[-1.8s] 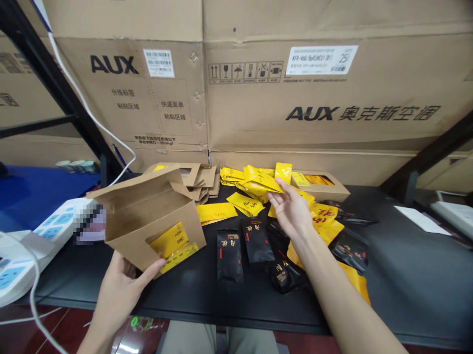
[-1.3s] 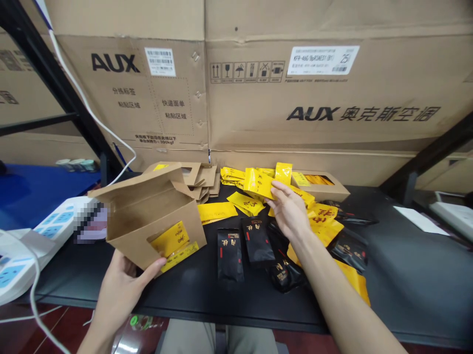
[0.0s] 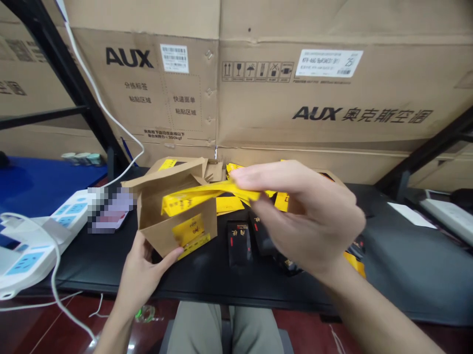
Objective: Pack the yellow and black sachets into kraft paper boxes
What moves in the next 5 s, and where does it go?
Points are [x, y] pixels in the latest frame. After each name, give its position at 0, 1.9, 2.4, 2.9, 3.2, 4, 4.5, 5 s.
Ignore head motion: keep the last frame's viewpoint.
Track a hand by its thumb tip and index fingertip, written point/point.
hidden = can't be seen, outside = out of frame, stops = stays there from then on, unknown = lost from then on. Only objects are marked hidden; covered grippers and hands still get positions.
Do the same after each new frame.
yellow sachet: [288, 170] [288, 170] [288, 170] [288, 170] [288, 174] [288, 173] [288, 184] [255, 198]
right hand: [249, 186]/[229, 192] [157, 227]/[157, 224] [236, 150]/[233, 162] [292, 193]/[291, 194] [297, 183]/[295, 184] [294, 163]/[295, 163] [291, 162]/[287, 161] [280, 186]/[263, 189]

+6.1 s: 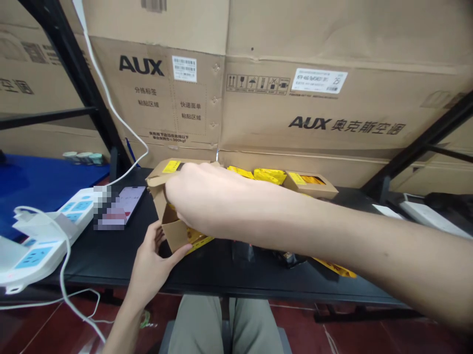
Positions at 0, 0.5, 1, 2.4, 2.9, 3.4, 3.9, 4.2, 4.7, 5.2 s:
kraft window box with yellow label: [179, 224] [189, 219] [188, 218] [173, 210] [172, 210] [174, 210] [179, 209] [181, 210] [176, 219] [178, 216]
yellow sachet: hidden hidden hidden [261, 187] [260, 181] [258, 184] [262, 176] [229, 179] [178, 198] [178, 204]

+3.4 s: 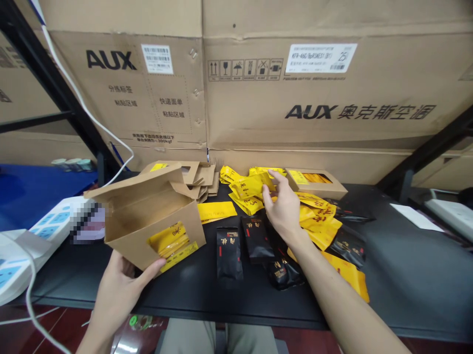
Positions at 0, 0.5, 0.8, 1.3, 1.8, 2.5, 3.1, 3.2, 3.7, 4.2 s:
kraft window box with yellow label: [153, 220] [158, 220] [160, 220] [155, 231] [156, 228] [158, 216] [155, 215] [159, 221] stops
yellow sachet: [250, 187] [251, 178] [184, 194] [135, 216] [139, 221] [143, 228] [138, 232] [143, 229] [167, 216] [166, 216]
right hand: [266, 186]/[266, 172] [271, 180]/[275, 168] [240, 183]/[229, 183] [143, 199]/[146, 198] unknown

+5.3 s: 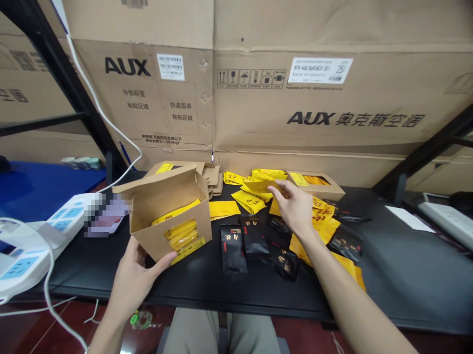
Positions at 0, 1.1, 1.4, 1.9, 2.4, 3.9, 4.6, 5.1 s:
kraft window box with yellow label: [169, 216] [172, 221] [159, 224] [170, 205] [170, 202] [167, 217] [163, 218] [168, 225]
yellow sachet: [176, 211] [167, 220] hidden hidden hidden hidden hidden hidden
yellow sachet: [259, 186] [172, 208] [166, 211] [157, 216] [148, 221] [168, 211] [169, 214] [171, 217]
left hand: [175, 246]/[154, 228] [175, 249]/[159, 228] [176, 249]/[160, 228] [175, 251]/[159, 228] [173, 252]/[158, 232] [174, 246]/[156, 226] [168, 248]/[153, 230] [150, 241]/[131, 217]
right hand: [268, 186]/[269, 184] [182, 199]/[179, 200] [163, 217]/[149, 206] [147, 222]/[152, 233] [147, 243]/[154, 237] [282, 188]/[280, 185] [281, 204]/[276, 206] [193, 230]/[197, 197]

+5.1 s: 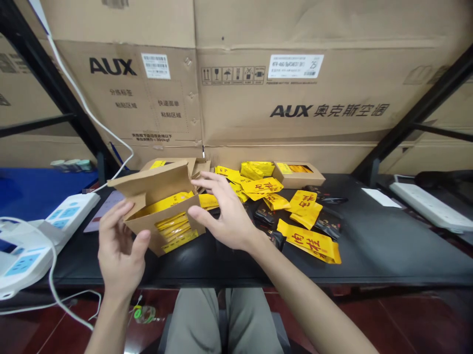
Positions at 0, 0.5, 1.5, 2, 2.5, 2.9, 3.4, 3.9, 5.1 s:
kraft window box with yellow label: [164, 210] [165, 209] [164, 219] [166, 219] [167, 216] [249, 153] [303, 164] [303, 161] [302, 167]
kraft window box with yellow label: [170, 163] [170, 163] [170, 163] [170, 163] [170, 163] [170, 163] [170, 163] [170, 163] [203, 164]
left hand: [149, 226]/[130, 206] [152, 206]/[135, 183] [135, 211]/[133, 202] [137, 220]/[141, 209] [142, 230]/[124, 201] [158, 230]/[160, 224] [156, 231]/[158, 228] [156, 232]/[157, 229] [209, 181]/[214, 172]
right hand: [186, 211]/[189, 185] [188, 196]/[187, 178] [181, 196]/[171, 191] [184, 200]/[173, 197] [183, 215]/[180, 185] [273, 146]/[273, 153] [319, 164]/[325, 166] [298, 162]/[306, 167] [226, 198]/[233, 175]

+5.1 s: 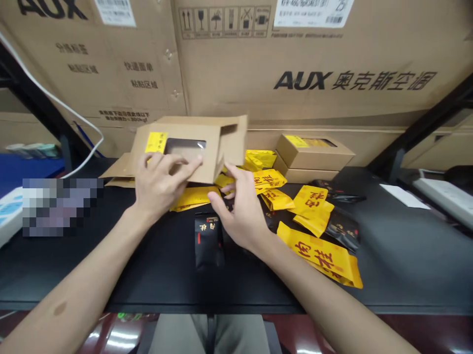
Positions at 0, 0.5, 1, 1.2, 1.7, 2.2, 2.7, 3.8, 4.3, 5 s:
kraft window box with yellow label: [185, 149] [201, 156] [216, 155] [213, 162] [213, 161] [213, 155] [213, 187] [201, 172] [201, 171] [205, 172]
left hand: [189, 171]/[197, 160] [214, 190]/[223, 167] [182, 160]/[174, 149] [192, 172]/[184, 159] [186, 166]/[170, 153] [185, 166]/[177, 152] [177, 154]/[181, 155] [177, 161]/[186, 152] [186, 180]/[184, 152] [187, 195]/[189, 149]
right hand: [208, 194]/[220, 164] [232, 174]/[242, 167] unknown

